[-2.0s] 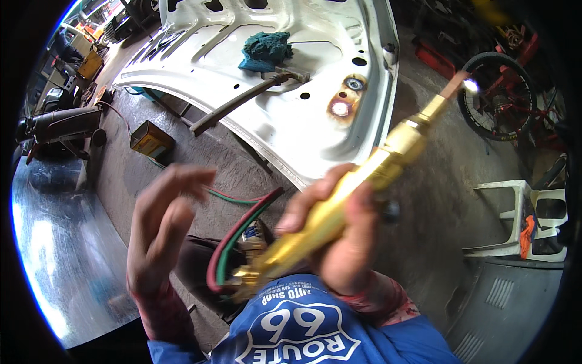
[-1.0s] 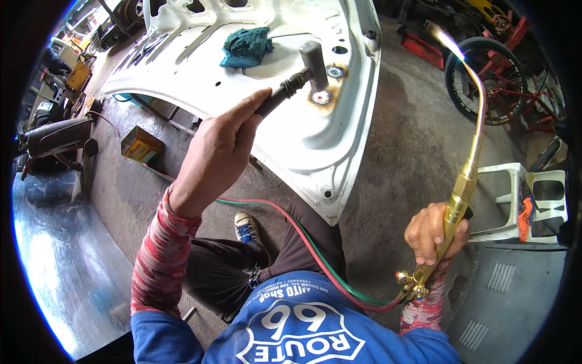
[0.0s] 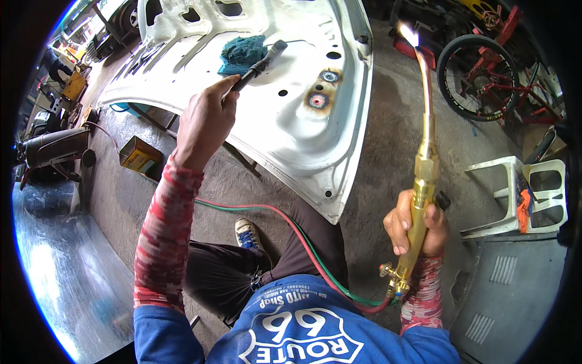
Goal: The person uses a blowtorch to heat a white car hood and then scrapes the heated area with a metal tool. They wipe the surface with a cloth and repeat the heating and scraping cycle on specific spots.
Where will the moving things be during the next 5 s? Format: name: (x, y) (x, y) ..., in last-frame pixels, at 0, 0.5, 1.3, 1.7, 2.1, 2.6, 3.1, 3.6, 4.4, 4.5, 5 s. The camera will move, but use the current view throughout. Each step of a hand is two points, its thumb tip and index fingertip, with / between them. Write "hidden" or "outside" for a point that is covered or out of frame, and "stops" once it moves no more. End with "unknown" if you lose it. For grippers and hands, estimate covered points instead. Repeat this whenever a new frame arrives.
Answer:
brass gas blowtorch: (423, 189) (317, 110) (211, 152) (208, 149) (212, 139) (206, 142) (199, 134) (201, 124) (442, 163) (454, 179) (435, 188)
metal hammer with dark handle: (247, 77) (248, 87) (248, 87) (248, 87) (248, 87) (248, 87) (248, 87) (248, 87) (241, 90) (242, 88) (279, 108)
yellow lighter: (441, 202) (365, 105) (213, 191) (210, 184) (214, 173) (211, 174) (206, 165) (204, 156) (424, 217) (444, 218) (435, 211)
left hand: (235, 96)/(237, 81) (257, 265)/(247, 178) (120, 288)/(114, 235) (112, 276)/(106, 221) (114, 264)/(106, 207) (112, 257)/(96, 208) (87, 251)/(85, 192) (80, 245)/(81, 188) (230, 109)/(219, 103) (232, 106)/(223, 103) (240, 156)/(251, 120)
right hand: (440, 208)/(407, 225) (332, 82)/(290, 108) (194, 155)/(179, 191) (189, 149)/(173, 181) (196, 138)/(177, 172) (194, 136)/(173, 170) (195, 122)/(171, 162) (196, 110)/(167, 151) (456, 166)/(417, 163) (470, 175)/(440, 172) (452, 175)/(430, 178)

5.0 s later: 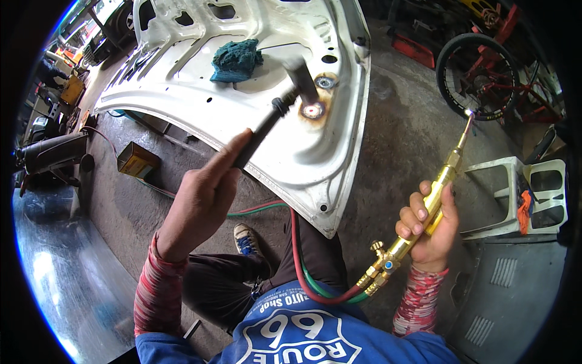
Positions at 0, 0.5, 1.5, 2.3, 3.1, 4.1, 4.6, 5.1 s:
brass gas blowtorch: (435, 198) (426, 200) (288, 215) (236, 231) (214, 189) (207, 201) (221, 185) (227, 179)
metal hammer with dark handle: (271, 120) (253, 114) (235, 109) stops
yellow lighter: (434, 222) (426, 223) (277, 281) (230, 284) (195, 248) (191, 254) (200, 241) (204, 236)
left hand: (232, 171)/(243, 132) (225, 160)/(232, 127) (227, 312)/(220, 283) (181, 311)/(191, 293) (149, 248)/(165, 233) (148, 256)/(162, 246) (148, 240)/(168, 227) (154, 236)/(171, 224)
right hand: (452, 184)/(429, 189) (443, 184)/(421, 188) (285, 226)/(256, 244) (214, 296)/(203, 294) (181, 258)/(173, 243) (182, 263)/(172, 252) (185, 249)/(179, 235) (186, 248)/(180, 233)

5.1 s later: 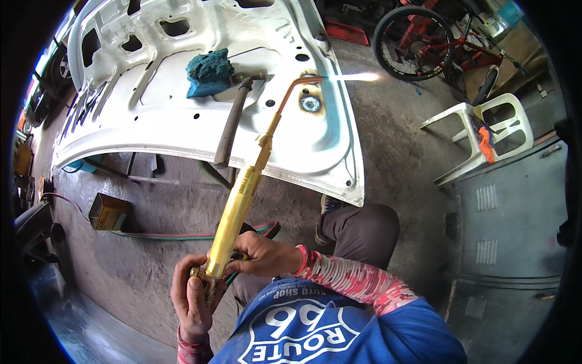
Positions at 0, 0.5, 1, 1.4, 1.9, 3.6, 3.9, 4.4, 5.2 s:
brass gas blowtorch: (244, 189) (202, 171) (230, 131) (226, 160) (226, 163) (235, 109) (242, 109) (238, 108) (227, 111)
yellow lighter: (237, 256) (223, 189) (250, 143) (264, 181) (266, 178) (266, 114) (267, 131) (264, 136) (261, 135)
left hand: (191, 276)/(198, 257) (163, 290)/(135, 256) (82, 264)/(72, 206) (132, 293)/(116, 238) (142, 264)/(133, 227) (157, 170)/(158, 148) (167, 152)/(176, 130) (168, 152)/(172, 131) (164, 162)/(167, 142)
right hand: (224, 275)/(210, 263) (195, 215)/(187, 201) (230, 127)/(201, 165) (247, 129)/(203, 163) (262, 123)/(211, 147) (259, 78)/(238, 107) (269, 82)/(249, 104) (271, 77)/(248, 103) (268, 81)/(235, 98)

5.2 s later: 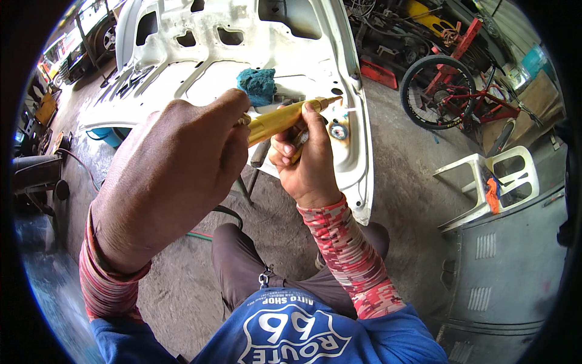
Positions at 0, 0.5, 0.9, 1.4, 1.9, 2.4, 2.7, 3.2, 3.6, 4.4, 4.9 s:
brass gas blowtorch: (282, 118) (284, 118) (284, 119) (284, 119) (284, 119) (283, 119) (282, 116) (413, 157) (438, 153) (432, 151) (422, 150)
metal hammer with dark handle: (260, 153) (260, 153) (260, 153) (260, 153) (260, 153) (260, 153) (260, 153) (260, 153) (285, 115) (332, 109) (335, 122)
yellow lighter: (298, 146) (299, 146) (299, 146) (299, 146) (299, 145) (298, 146) (296, 145) (427, 183) (447, 177) (438, 174) (429, 173)
left hand: (234, 137)/(239, 124) (234, 135)/(238, 123) (235, 134)/(239, 124) (239, 132)/(242, 123) (237, 132)/(239, 124) (233, 134)/(237, 123) (216, 153)/(226, 127) (282, 163)/(273, 161) (276, 133)/(268, 131) (296, 134)/(298, 114) (281, 162)/(290, 134)
right hand: (312, 105)/(284, 112) (314, 103)/(286, 112) (313, 103)/(287, 112) (313, 103)/(290, 115) (313, 102)/(291, 116) (312, 103)/(291, 117) (310, 96)/(275, 108) (412, 171)/(383, 177) (446, 178)/(422, 190) (436, 174)/(417, 182) (426, 171)/(407, 180)

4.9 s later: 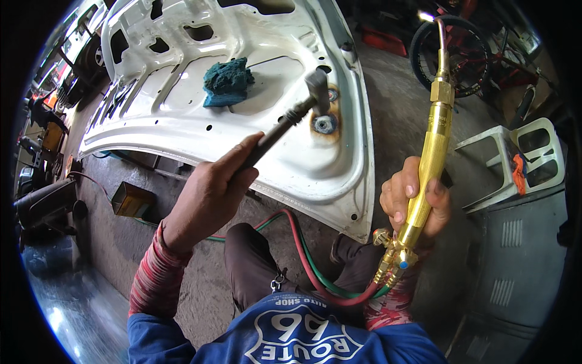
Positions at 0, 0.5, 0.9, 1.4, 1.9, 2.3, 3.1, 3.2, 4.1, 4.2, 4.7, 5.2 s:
brass gas blowtorch: (436, 146) (430, 145) (441, 147) (435, 145) (437, 149) (439, 149) (451, 146) (448, 151) (443, 152) (444, 152) (449, 149) (453, 152)
metal hammer with dark handle: (276, 134) (241, 106) (242, 128) stops
teal wet cloth: (227, 82) (227, 82) (236, 80) (316, 42) (346, 18) (347, 23) (347, 28) (344, 35) (349, 49) (347, 44) (320, 34) (345, 51)
yellow lighter: (446, 179) (440, 176) (450, 182) (445, 177) (447, 176) (449, 175) (458, 173) (455, 176) (452, 174) (453, 174) (457, 172) (460, 176)
left hand: (249, 176)/(257, 140) (231, 120)/(228, 100) (236, 96)/(232, 67) (326, 55)/(319, 36) (356, 26)/(347, 1) (364, 20)/outside (369, 60)/outside (369, 63)/outside (382, 66)/outside (387, 57)/outside (357, 46)/outside (359, 83)/(350, 6)
right hand: (441, 178)/(414, 189) (436, 174)/(409, 186) (445, 181)/(421, 193) (439, 175)/(413, 186) (439, 169)/(417, 181) (442, 169)/(420, 182) (452, 164)/(431, 173) (449, 165)/(429, 174) (445, 162)/(425, 172) (446, 163)/(427, 173) (451, 162)/(431, 174) (455, 165)/(434, 177)

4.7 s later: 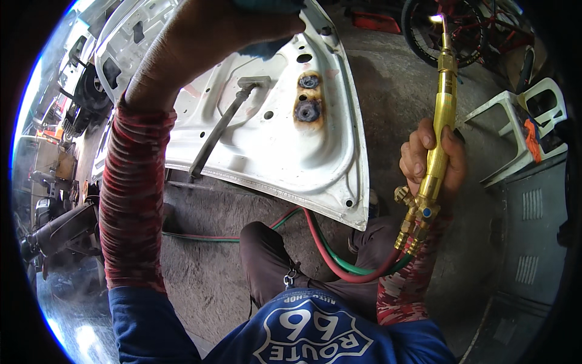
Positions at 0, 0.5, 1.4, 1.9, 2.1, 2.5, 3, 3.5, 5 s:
teal wet cloth: (268, 18) (298, 27) (292, 21) (299, 11) (297, 11) (295, 13) (294, 11) stops
left hand: (307, 19)/outside (323, 55)/outside (320, 45)/outside (319, 10)/outside (323, 9)/outside (319, 14)/outside (320, 15)/outside (308, 4)/outside (314, 13)/outside

